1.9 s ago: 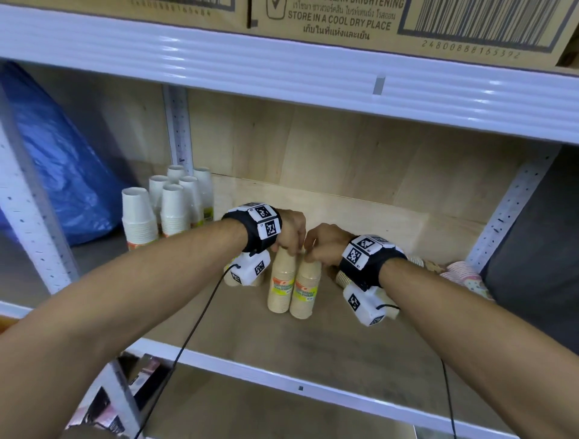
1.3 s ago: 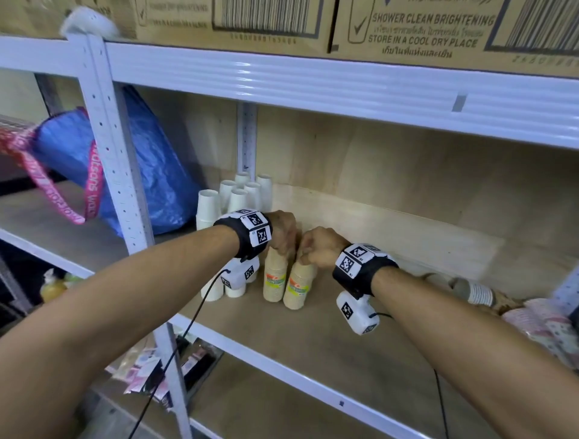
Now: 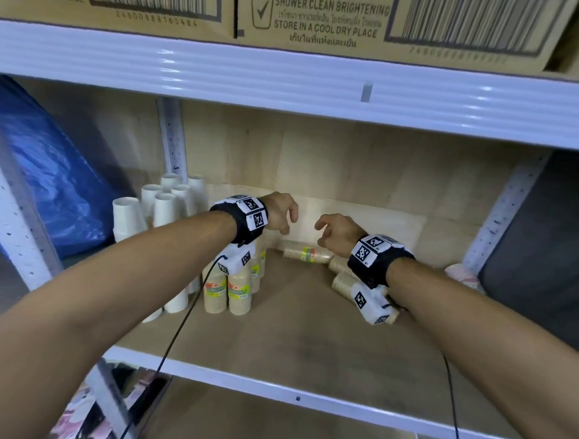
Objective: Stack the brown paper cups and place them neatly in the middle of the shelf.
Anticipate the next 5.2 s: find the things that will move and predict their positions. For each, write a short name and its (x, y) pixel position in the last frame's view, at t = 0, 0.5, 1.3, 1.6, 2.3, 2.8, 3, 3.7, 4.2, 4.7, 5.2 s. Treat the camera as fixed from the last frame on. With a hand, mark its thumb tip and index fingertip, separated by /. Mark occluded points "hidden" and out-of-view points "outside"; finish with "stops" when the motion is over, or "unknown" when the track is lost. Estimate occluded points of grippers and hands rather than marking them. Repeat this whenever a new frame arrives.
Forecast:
brown paper cup stack: (307, 254) (307, 254) (320, 257) (321, 258) (320, 251) (318, 272) (317, 276) (315, 281) (313, 282) (309, 284) (281, 296)
brown paper cup stack: (347, 286) (347, 286) (361, 285) (361, 286) (352, 274) (343, 282) (341, 283) (338, 284) (337, 285) (335, 287) (309, 301)
left hand: (288, 231)/(294, 221) (316, 252)/(324, 240) (317, 259)/(319, 254) (311, 263)/(318, 252) (318, 261)/(320, 238) (326, 279)/(327, 254) (324, 283)/(325, 258) (328, 257)/(330, 249) (326, 257)/(330, 249) (320, 256)/(326, 249) (288, 267)/(298, 261)
right hand: (321, 241)/(315, 230) (354, 275)/(353, 259) (367, 316)/(369, 287) (368, 315)/(370, 288) (358, 281)/(364, 269) (343, 268)/(345, 256) (342, 270)/(342, 256) (342, 257)/(344, 253) (344, 258)/(342, 257) (339, 259)/(340, 253) (306, 270)/(310, 262)

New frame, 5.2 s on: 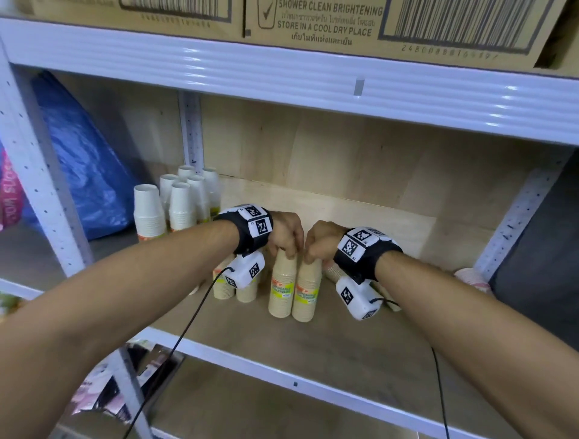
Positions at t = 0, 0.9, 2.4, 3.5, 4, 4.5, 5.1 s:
brown paper cup stack: (282, 285) (204, 288) (205, 258) stops
brown paper cup stack: (307, 290) (230, 290) (231, 254) stops
brown paper cup stack: (357, 279) (357, 279) (357, 279) (362, 279) (357, 258) (329, 258) (323, 275)
brown paper cup stack: (388, 276) (388, 276) (388, 276) (379, 276) (384, 273) (363, 276) (345, 290)
left hand: (290, 258)/(301, 253) (210, 263)/(220, 258) (346, 254)/(356, 241) (355, 290)/(366, 282) (355, 271)/(358, 256) (336, 267)/(334, 243) (339, 268)/(333, 251)
right hand: (307, 261)/(312, 254) (223, 267)/(231, 253) (373, 255)/(385, 238) (380, 293)/(382, 275) (388, 277)/(385, 270) (372, 253)/(365, 239) (348, 263)/(344, 250)

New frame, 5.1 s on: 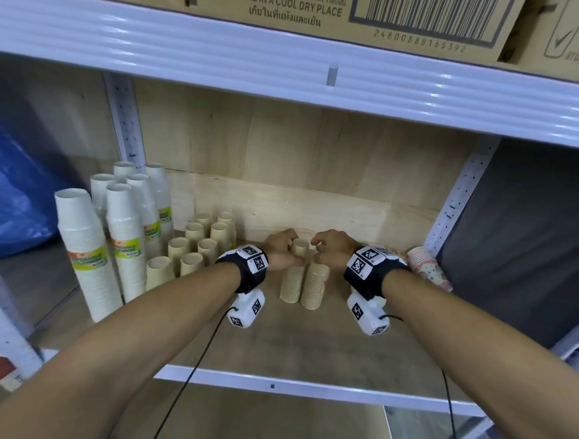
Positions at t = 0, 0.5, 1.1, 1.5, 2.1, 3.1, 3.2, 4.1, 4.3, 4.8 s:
brown paper cup stack: (294, 273) (296, 278) (296, 280) (295, 281) (296, 282) (295, 281) (295, 282) (240, 308) (205, 323) (158, 330)
brown paper cup stack: (315, 283) (318, 286) (317, 287) (317, 286) (319, 286) (320, 286) (320, 287) (280, 317) (242, 327) (196, 330)
left hand: (308, 262)/(300, 245) (306, 260)/(304, 248) (311, 255)/(306, 242) (311, 253)/(308, 243) (314, 253)/(313, 242) (308, 255)/(312, 244) (308, 255)/(313, 245) (237, 267)/(249, 264) (203, 279)/(218, 277) (158, 296)/(174, 287)
right hand: (316, 256)/(311, 243) (318, 259)/(318, 248) (316, 261)/(317, 247) (315, 258)/(319, 245) (317, 257)/(324, 251) (324, 259)/(327, 254) (324, 259)/(325, 253) (270, 284)/(281, 274) (236, 294)/(243, 282) (188, 303)/(192, 288)

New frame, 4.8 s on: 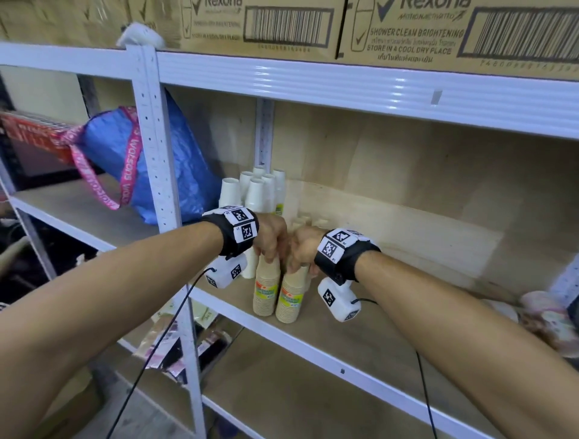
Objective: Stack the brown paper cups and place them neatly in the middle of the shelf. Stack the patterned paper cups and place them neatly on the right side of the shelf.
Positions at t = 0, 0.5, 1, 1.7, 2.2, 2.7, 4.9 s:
brown paper cup stack: (266, 285) (265, 284) (268, 270) stops
brown paper cup stack: (291, 293) (289, 290) (292, 269) stops
brown animal-print cup stack: (435, 314) (435, 314) (435, 314) (435, 314) (445, 311) (443, 298) (394, 292)
pink patterned cup stack: (474, 359) (474, 359) (474, 359) (474, 359) (474, 353) (471, 350) (427, 309)
left hand: (269, 261)/(280, 259) (268, 251)/(281, 250) (354, 228)/(359, 227) (461, 291)/(446, 284) (468, 316)/(448, 306) (458, 308)/(446, 292) (413, 276)/(416, 263)
right hand: (289, 271)/(294, 260) (283, 265)/(291, 256) (373, 259)/(383, 247) (470, 354)/(489, 344) (481, 380)/(484, 360) (477, 374)/(481, 354) (428, 280)/(440, 277)

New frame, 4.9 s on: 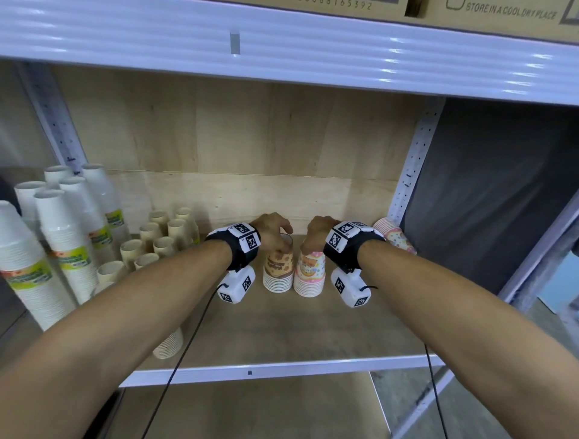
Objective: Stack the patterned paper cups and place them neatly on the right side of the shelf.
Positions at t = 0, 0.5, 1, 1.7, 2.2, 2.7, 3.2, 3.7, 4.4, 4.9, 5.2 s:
brown animal-print cup stack: (279, 268) (253, 272) (226, 276) (227, 247) stops
pink patterned cup stack: (310, 272) (267, 273) (262, 275) (275, 270) stops
brown animal-print cup stack: (368, 245) (368, 245) (368, 245) (368, 245) (373, 244) (371, 241) (355, 213) (336, 225) (337, 229) (337, 224) (336, 211)
pink patterned cup stack: (395, 236) (395, 236) (395, 236) (389, 223) (395, 230) (392, 227) (383, 225) (361, 231) (364, 228) (362, 225) (359, 212)
right hand: (305, 244)/(313, 240) (260, 253)/(272, 246) (247, 256)/(260, 246) (377, 235)/(385, 227) (392, 252)/(402, 236) (389, 248)/(401, 237) (383, 222)/(390, 215) (349, 226)/(354, 223) (352, 216)/(357, 212) (353, 217)/(357, 209) (345, 206)/(346, 203)

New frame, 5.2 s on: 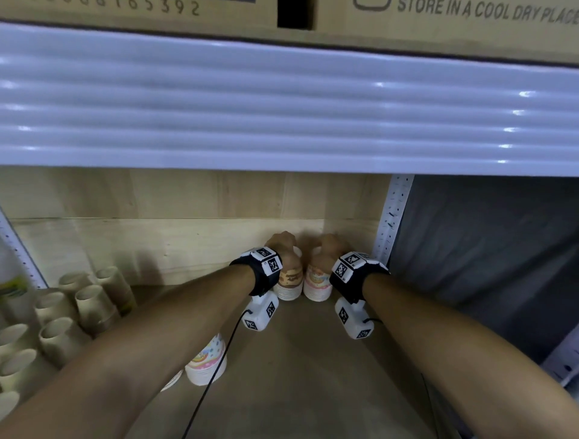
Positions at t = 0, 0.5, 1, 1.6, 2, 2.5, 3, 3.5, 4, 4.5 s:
brown animal-print cup stack: (171, 379) (171, 379) (171, 379) (171, 379) (171, 379) (139, 380) (173, 354) (243, 318) (287, 304) (291, 305)
pink patterned cup stack: (206, 358) (206, 358) (206, 358) (206, 358) (206, 358) (194, 366) (226, 342) (295, 314) (328, 308) (324, 305)
brown animal-print cup stack: (289, 275) (291, 274) (290, 274) (285, 292) stops
pink patterned cup stack: (318, 278) (319, 274) (319, 272) (313, 312) (302, 385) stops
left hand: (298, 260)/(294, 255) (296, 257)/(293, 250) (295, 264)/(294, 240) (242, 265)/(242, 240) (172, 315)/(175, 290) (156, 336)/(167, 306) (186, 317)/(196, 285) (257, 289)/(256, 266) (296, 281)/(293, 270) (304, 286)/(296, 271)
right hand: (313, 255)/(316, 250) (312, 256)/(313, 253) (315, 260)/(310, 253) (250, 255)/(253, 240) (183, 318)/(206, 298) (178, 345)/(196, 315) (218, 316)/(226, 292) (292, 292)/(293, 274) (325, 284)/(322, 265) (324, 283)/(315, 267)

